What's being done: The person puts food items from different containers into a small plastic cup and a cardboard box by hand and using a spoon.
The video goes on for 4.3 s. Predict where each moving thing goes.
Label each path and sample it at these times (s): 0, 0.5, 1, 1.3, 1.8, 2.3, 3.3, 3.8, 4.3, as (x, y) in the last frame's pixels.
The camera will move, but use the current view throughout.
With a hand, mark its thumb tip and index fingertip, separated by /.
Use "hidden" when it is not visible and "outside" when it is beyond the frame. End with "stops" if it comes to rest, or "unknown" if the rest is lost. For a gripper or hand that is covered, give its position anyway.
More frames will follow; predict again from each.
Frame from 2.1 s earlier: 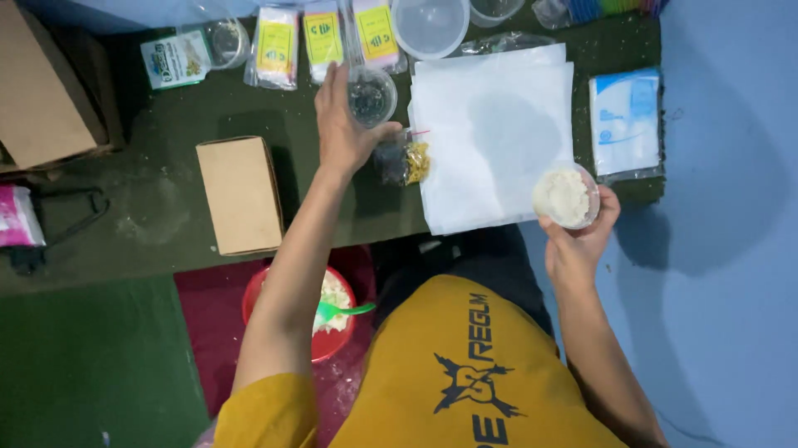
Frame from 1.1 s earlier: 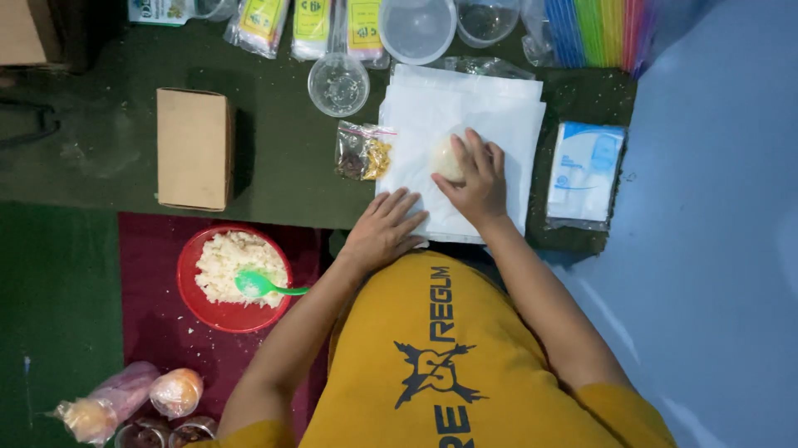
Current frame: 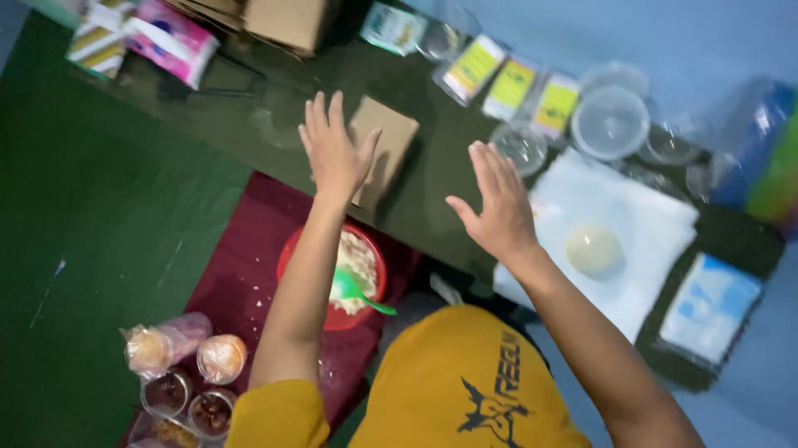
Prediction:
brown cardboard clamshell box: (287, 17) (303, 27) (368, 101) (453, 193) (422, 185) (414, 181) (461, 208) (453, 197) (451, 198)
small zip bag of toppings: (522, 214) (522, 214) (504, 208) (516, 209) (516, 209) (509, 207) (552, 272) (533, 257) (533, 257)
left hand: (379, 132)/(340, 95) (329, 45)/(270, 5) (380, 156)/(339, 113) (453, 249)/(425, 208) (349, 185)/(361, 203) (372, 225)/(370, 232) (454, 255)/(426, 242) (419, 235)/(412, 235) (502, 298)/(493, 292)
right hand: (449, 198)/(474, 151) (431, 181)/(448, 137) (503, 218)/(519, 196) (482, 248)/(493, 219) (460, 251)/(463, 229) (518, 204)/(547, 186) (562, 272)/(564, 268) (561, 250)/(583, 233) (588, 276)/(643, 260)

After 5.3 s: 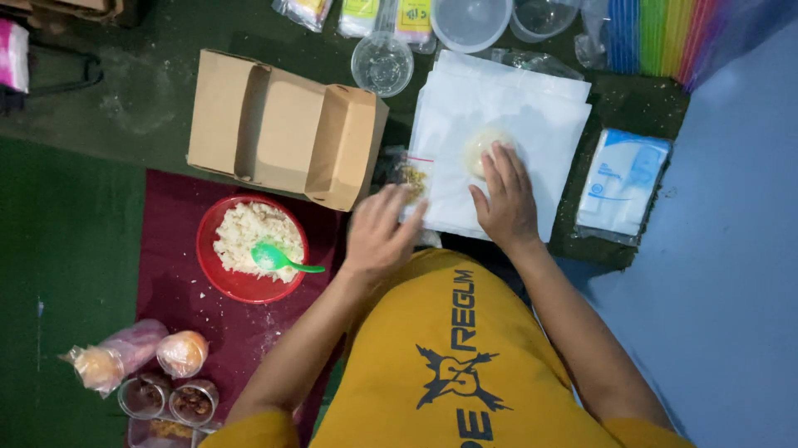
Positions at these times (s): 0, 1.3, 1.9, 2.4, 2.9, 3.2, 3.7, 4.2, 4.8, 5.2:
clear plastic rice mould cup: (489, 151) (489, 151) (489, 151) (489, 151) (495, 153) (497, 154) (572, 194) (651, 188) stops
small zip bag of toppings: (409, 175) (359, 134) (355, 123) (361, 125) stops
left hand: (421, 219)/(424, 198) (368, 203)/(366, 195) (362, 157)/(361, 146) (403, 176)/(405, 165) (480, 190)/(481, 130) (498, 184)/(502, 124) (505, 201)/(507, 156) (448, 224)/(454, 210) (456, 213)/(472, 193) (465, 153)/(468, 152)
right hand: (462, 187)/(479, 154) (361, 130)/(367, 114) (425, 164)/(430, 148) (466, 180)/(493, 142) (498, 181)/(535, 144) (500, 186)/(521, 149) (576, 198)/(586, 182) (598, 226)/(624, 221) (501, 208)/(501, 203) (530, 160)/(534, 154)

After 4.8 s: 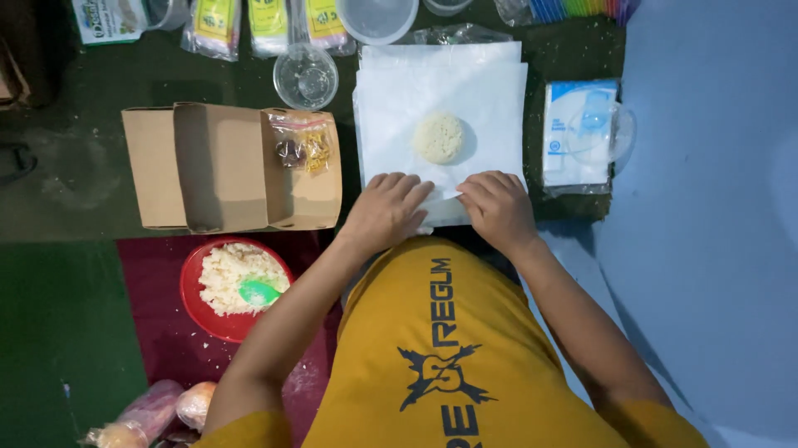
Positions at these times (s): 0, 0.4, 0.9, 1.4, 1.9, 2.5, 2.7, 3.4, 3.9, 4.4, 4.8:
white wrapping paper sheet: (440, 131) (441, 141) (436, 134) (438, 129) (440, 126) (432, 126) (435, 129) (446, 137) (445, 146) (426, 143) (420, 163)
left hand: (419, 208)/(428, 185) (409, 149)/(412, 147) (397, 127)/(392, 135) (413, 93)/(409, 60) (415, 134)/(418, 130) (419, 143)/(416, 141) (420, 146)/(416, 142) (446, 145)/(441, 108) (440, 165)/(424, 145) (441, 180)/(425, 118) (397, 65)/(383, 70)
right hand: (461, 193)/(460, 188) (475, 139)/(477, 132) (446, 157)/(444, 142) (449, 169)/(443, 131) (462, 119)/(457, 91) (445, 161)/(436, 127) (445, 163)/(444, 133) (457, 182)/(473, 182) (467, 172)/(471, 157) (425, 152)/(429, 139) (414, 175)/(422, 156)

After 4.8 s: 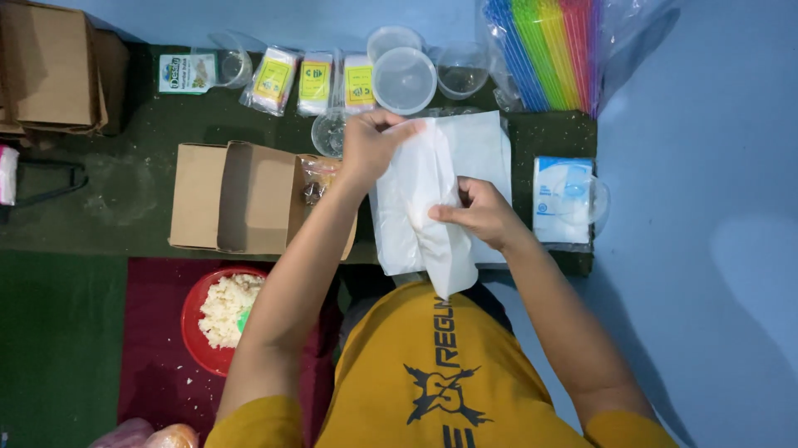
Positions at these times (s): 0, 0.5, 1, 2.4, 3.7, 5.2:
white wrapping paper sheet: (431, 207) (444, 184) (457, 163) (434, 205) (436, 228) (430, 201)
left hand: (422, 126)/(411, 128) (423, 134)/(414, 124) (445, 229)/(431, 222) (387, 138)/(393, 138) (425, 172)/(448, 161) (444, 223)/(424, 196)
right hand: (428, 212)/(435, 198) (440, 186)/(448, 173) (456, 165)/(467, 156) (433, 216)/(443, 193) (439, 233)/(448, 181) (430, 195)/(438, 184)

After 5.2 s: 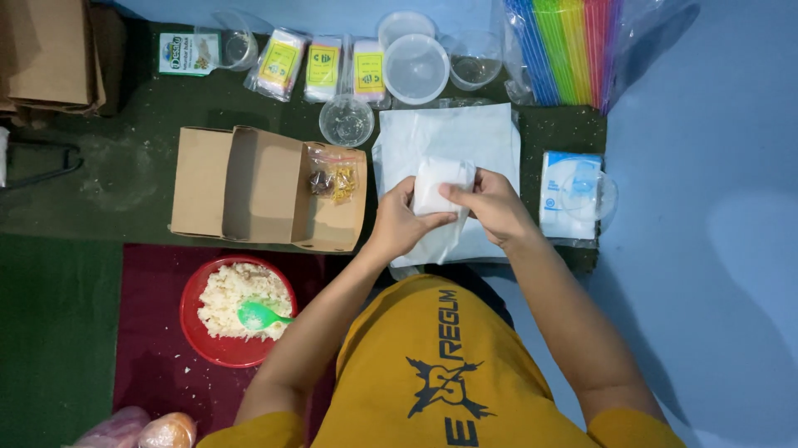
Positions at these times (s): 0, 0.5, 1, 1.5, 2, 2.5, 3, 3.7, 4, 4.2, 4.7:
white wrapping paper sheet: (440, 193) (449, 178) (456, 180) (455, 184) (464, 173) (455, 188) (446, 184) (438, 201) (418, 212) (381, 209) (340, 207)
left hand: (454, 216)/(434, 188) (453, 218)/(439, 206) (460, 231)/(443, 219) (448, 246)/(425, 207) (406, 165)/(446, 189) (441, 168)/(451, 185) (446, 184)/(435, 153) (442, 213)/(433, 193) (430, 221)/(417, 195) (390, 213)/(372, 189) (339, 205)/(324, 190)
right hand: (441, 186)/(447, 175) (460, 158)/(466, 152) (468, 161)/(472, 157) (476, 161)/(480, 157) (466, 175)/(476, 161) (453, 179)/(457, 184) (445, 199)/(457, 167) (442, 198)/(446, 181) (429, 209)/(432, 196) (424, 199)/(428, 193) (405, 210)/(407, 201)

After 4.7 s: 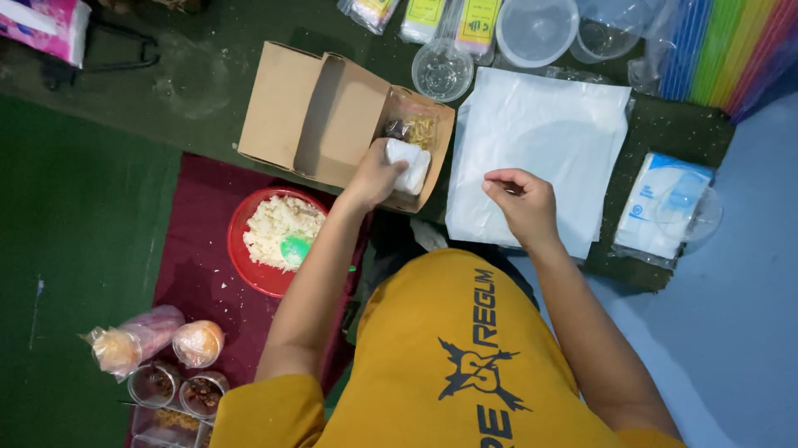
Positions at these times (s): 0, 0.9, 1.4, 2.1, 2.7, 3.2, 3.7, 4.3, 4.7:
brown cardboard clamshell box: (374, 134) (371, 130) (369, 129) (399, 141) (404, 139) (413, 151) (406, 147) stops
left hand: (408, 163)/(395, 143) (424, 164)/(423, 132) (407, 183)/(409, 144) (349, 202)/(353, 177) (412, 212)/(425, 185) (444, 153)/(442, 96) (443, 144)/(438, 96) (432, 153)/(427, 99) (434, 166)/(439, 100)
right hand: (484, 186)/(489, 176) (427, 201)/(428, 170) (430, 196)/(432, 163) (430, 192)/(435, 159) (437, 195)/(436, 162) (438, 202)/(434, 165) (434, 203)/(434, 170) (422, 218)/(417, 206) (423, 215)/(424, 192)

